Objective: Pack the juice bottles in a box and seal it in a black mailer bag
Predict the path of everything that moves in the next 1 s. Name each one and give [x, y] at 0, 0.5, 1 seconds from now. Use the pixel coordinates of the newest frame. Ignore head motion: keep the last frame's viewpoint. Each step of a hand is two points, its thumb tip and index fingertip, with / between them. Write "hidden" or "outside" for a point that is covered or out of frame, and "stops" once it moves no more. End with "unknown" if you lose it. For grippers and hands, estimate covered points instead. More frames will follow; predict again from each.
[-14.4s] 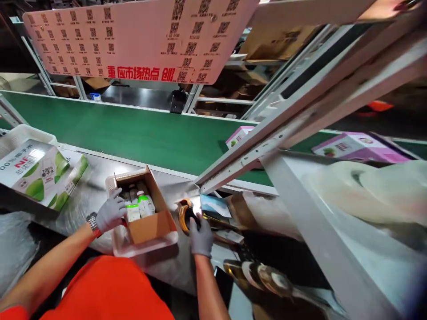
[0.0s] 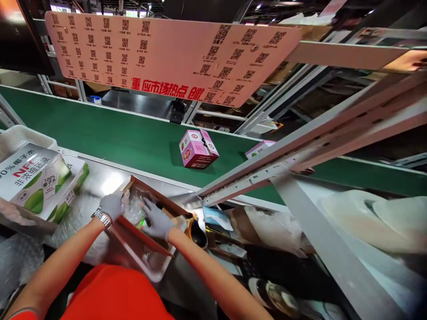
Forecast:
left hand: [122, 203]/[121, 196] [137, 210]/[134, 201] [139, 231]/[132, 208]

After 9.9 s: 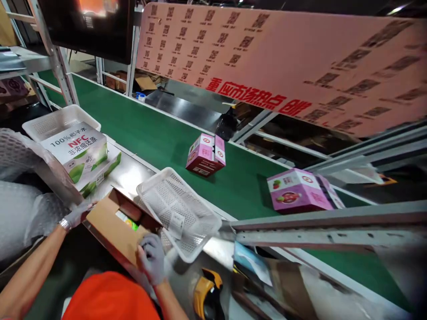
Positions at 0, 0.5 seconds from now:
brown cardboard box: [120, 228] [130, 227]
left hand: [95, 204]/[100, 207] [125, 204]/[126, 199]
right hand: [145, 250]/[144, 258] [160, 222]/[162, 208]

